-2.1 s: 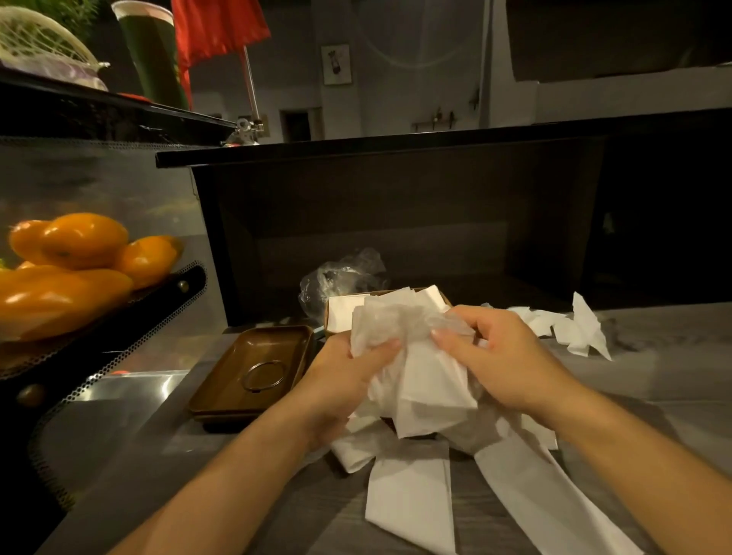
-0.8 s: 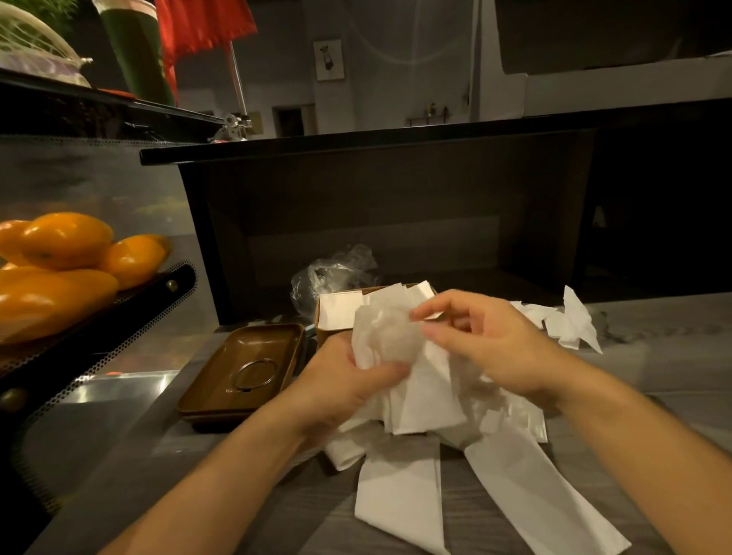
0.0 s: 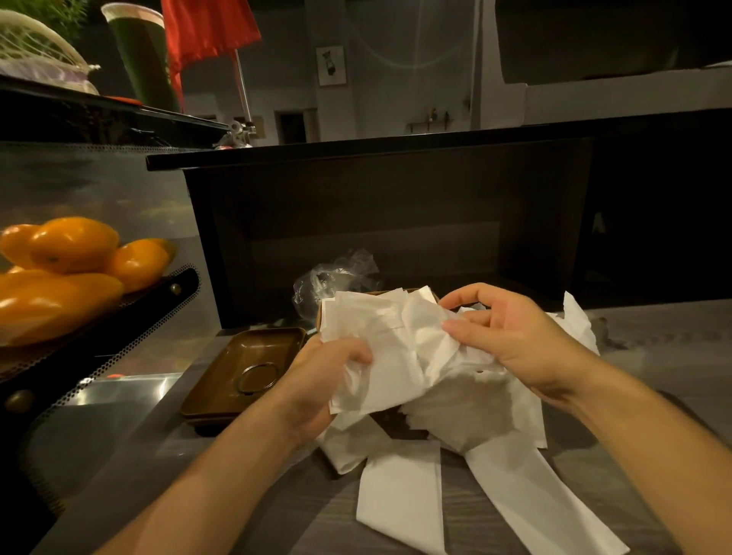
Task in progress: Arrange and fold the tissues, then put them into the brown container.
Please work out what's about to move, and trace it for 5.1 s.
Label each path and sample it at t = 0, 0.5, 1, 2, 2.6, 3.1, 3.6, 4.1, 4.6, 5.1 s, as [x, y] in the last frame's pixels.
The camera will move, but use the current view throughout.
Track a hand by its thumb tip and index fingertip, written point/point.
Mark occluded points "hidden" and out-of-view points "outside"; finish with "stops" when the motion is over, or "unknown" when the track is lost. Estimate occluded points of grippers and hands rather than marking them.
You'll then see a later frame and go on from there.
bunch of white tissues: [395, 349] [387, 354] [400, 359] [401, 339] [398, 342] [404, 349] [418, 344] [410, 344] [421, 340] [425, 336]
left hand: [376, 350]/[372, 323] [347, 329]/[371, 333] [395, 357]/[401, 329] [368, 306]/[385, 307] [406, 336]/[375, 302] [417, 357]/[401, 314] [406, 343]/[372, 307] [410, 344]/[398, 308] [409, 366]/[403, 318] [365, 309]/[348, 303]
right hand: [438, 323]/[435, 305] [429, 334]/[435, 309] [415, 337]/[408, 318] [424, 333]/[439, 313] [414, 345]/[416, 330] [412, 356]/[408, 321] [444, 298]/[434, 305] [442, 302]/[422, 305] [469, 282]/[437, 284] [452, 288]/[432, 295]

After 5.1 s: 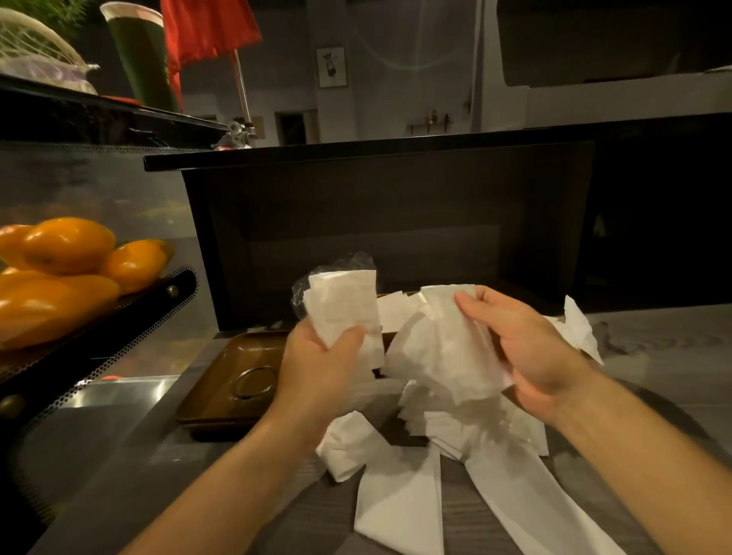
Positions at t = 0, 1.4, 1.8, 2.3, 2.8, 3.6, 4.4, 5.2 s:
bunch of white tissues: [426, 341] [418, 391] [425, 371] [425, 335] [445, 284] [402, 307] [408, 326] [408, 311]
left hand: [365, 313]/[348, 307] [427, 400]/[423, 348] [414, 371]/[401, 330] [422, 344]/[426, 334] [356, 274]/[364, 294] [384, 278]/[393, 271] [404, 329]/[409, 304] [426, 365]/[439, 358]
right hand: [453, 293]/[433, 300] [420, 347]/[413, 345] [435, 381]/[427, 355] [414, 346]/[405, 329] [441, 281]/[446, 274] [403, 306]/[416, 301] [424, 329]/[410, 318] [451, 379]/[438, 374]

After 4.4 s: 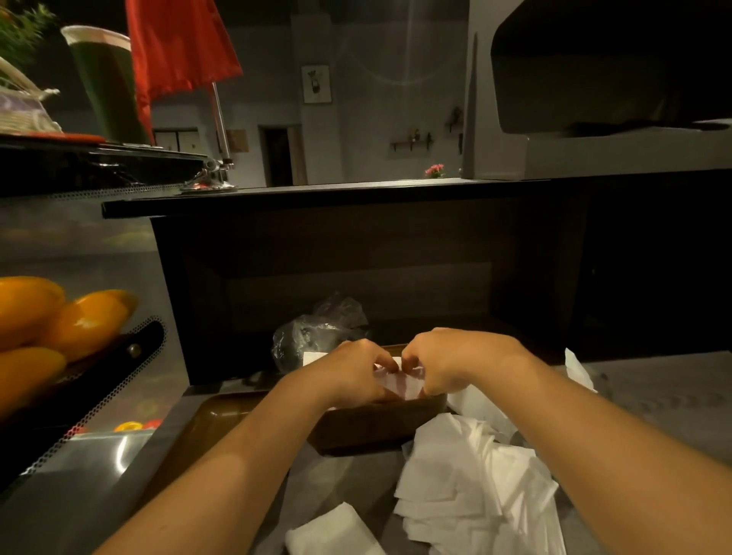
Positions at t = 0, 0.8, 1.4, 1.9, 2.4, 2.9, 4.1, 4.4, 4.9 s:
stack of folded white tissues: hidden hidden [448, 498] [434, 480] [429, 495] [400, 477] [416, 499] [414, 502] [402, 493]
left hand: [397, 391]/[401, 359] [427, 456]/[440, 442] [432, 498]/[441, 468] [409, 466]/[431, 462] [410, 410]/[445, 411] [405, 464]/[419, 432] [392, 425]/[428, 426] [382, 415]/[410, 411] [364, 403]/[383, 397]
right hand: [419, 391]/[403, 375] [455, 470]/[439, 462] [445, 499]/[435, 479] [439, 466]/[437, 474] [435, 432]/[427, 425] [409, 503]/[420, 478] [422, 460]/[425, 458] [418, 486]/[424, 492] [426, 472]/[425, 475]

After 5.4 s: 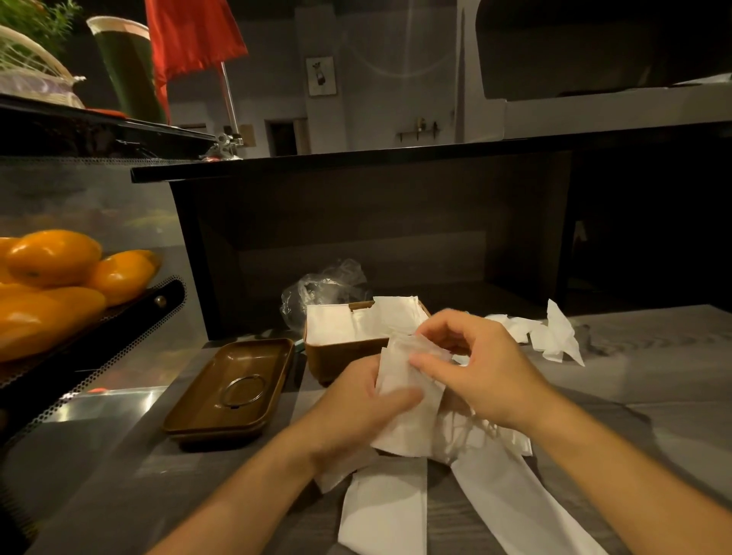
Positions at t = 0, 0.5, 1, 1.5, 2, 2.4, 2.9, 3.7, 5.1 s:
stack of folded white tissues: [408, 391] [414, 374] [412, 359] [344, 355] [357, 366] [361, 370] [359, 368] [389, 369] [403, 385]
long white tissue strip: hidden hidden hidden hidden hidden hidden hidden [428, 473] [407, 479]
left hand: [422, 368]/[440, 359] [413, 384]/[400, 363] [409, 398]/[411, 376] [362, 343]/[366, 328] [373, 354]/[380, 345] [378, 357]/[383, 349] [375, 359]/[382, 352] [378, 350]/[379, 333] [429, 393]/[410, 356]
right hand: [406, 355]/[406, 331] [430, 370]/[424, 342] [423, 337]/[415, 327] [408, 405]/[409, 386] [417, 388]/[443, 414] [415, 416]/[416, 412] [418, 395]/[415, 399] [424, 343]/[413, 342] [411, 340]/[409, 347]

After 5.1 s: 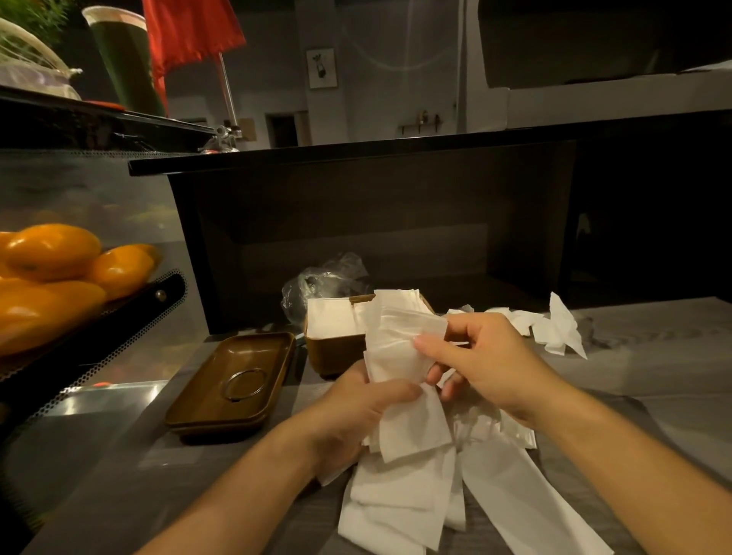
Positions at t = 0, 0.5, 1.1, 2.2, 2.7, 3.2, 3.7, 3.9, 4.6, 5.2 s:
stack of folded white tissues: [404, 378] [404, 385] [406, 389] [430, 370] [413, 324] [375, 296] [367, 314] [369, 310] [378, 310] [378, 310]
left hand: [430, 386]/[411, 349] [409, 409]/[431, 364] [387, 321]/[424, 324] [417, 375]/[418, 341] [413, 344]/[405, 319] [355, 270]/[350, 261] [371, 318]/[371, 298] [373, 326]/[370, 302] [327, 271]/[345, 266] [436, 391]/[435, 387]
right hand: [412, 333]/[410, 340] [471, 281]/[459, 291] [403, 339]/[407, 337] [435, 372]/[425, 359] [421, 312]/[419, 302] [378, 286]/[380, 279] [369, 309]/[380, 295] [364, 326]/[361, 302] [407, 278]/[401, 286] [466, 387]/[442, 367]

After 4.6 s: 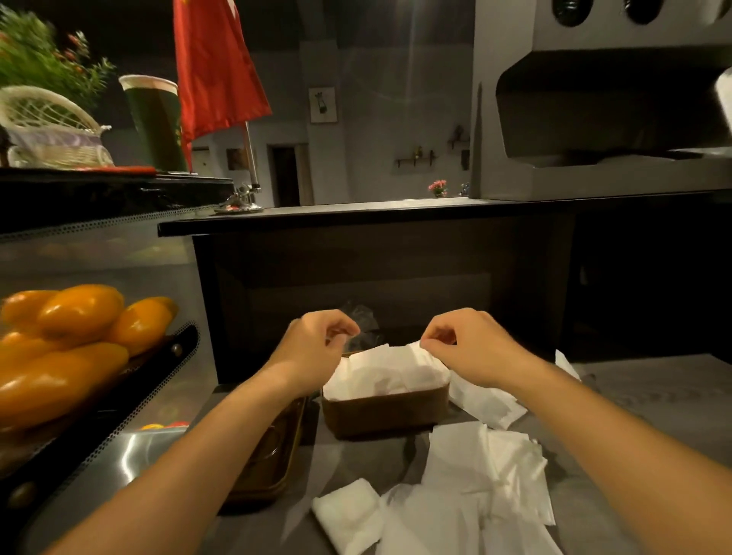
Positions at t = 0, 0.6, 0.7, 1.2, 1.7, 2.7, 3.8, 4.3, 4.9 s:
folded white tissue: [455, 455] [455, 455] [455, 455] [453, 448] [452, 445] [424, 442] [421, 446] [396, 419] [398, 425]
left hand: [345, 333]/[362, 328] [454, 462]/[452, 456] [462, 466]/[455, 449] [467, 468]/[440, 408] [460, 467]/[438, 405] [467, 476]/[476, 438] [470, 449]/[472, 445] [417, 423]/[422, 412] [422, 428]/[422, 413]
right hand: [423, 342]/[417, 350] [484, 458]/[459, 435] [480, 428]/[463, 407] [459, 413]/[458, 412] [462, 436]/[460, 421] [440, 419]/[435, 391] [440, 421]/[435, 410] [465, 438]/[467, 432] [465, 448]/[470, 427]

